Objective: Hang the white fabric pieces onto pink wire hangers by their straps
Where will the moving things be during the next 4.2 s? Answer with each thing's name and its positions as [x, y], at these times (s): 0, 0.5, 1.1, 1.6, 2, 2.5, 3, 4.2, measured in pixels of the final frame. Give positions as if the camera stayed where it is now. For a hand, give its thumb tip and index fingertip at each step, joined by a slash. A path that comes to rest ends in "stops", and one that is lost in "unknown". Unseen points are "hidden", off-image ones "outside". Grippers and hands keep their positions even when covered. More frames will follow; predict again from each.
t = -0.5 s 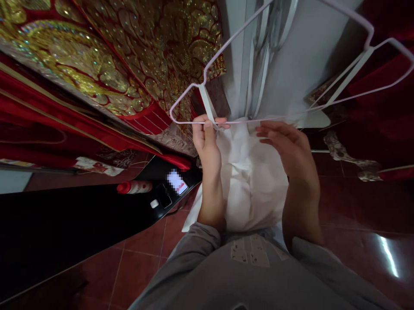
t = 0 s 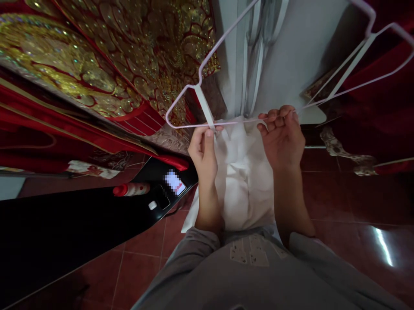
pink wire hanger: [288, 62] [298, 56] [282, 59] [280, 58] [279, 57] [279, 55] [287, 53] [301, 52]
left hand: [211, 129]/[216, 129] [143, 104]/[163, 95] [210, 118]/[215, 127] [208, 116]/[213, 128] [207, 117]/[211, 127] [204, 116]/[210, 126] [209, 117]/[216, 126] [193, 117]/[181, 99]
right hand: [295, 107]/[280, 120] [294, 107]/[283, 122] [284, 109]/[274, 121] [303, 111]/[306, 112] [304, 108]/[303, 118] [365, 54]/[385, 17] [296, 114]/[302, 109] [293, 107]/[289, 114]

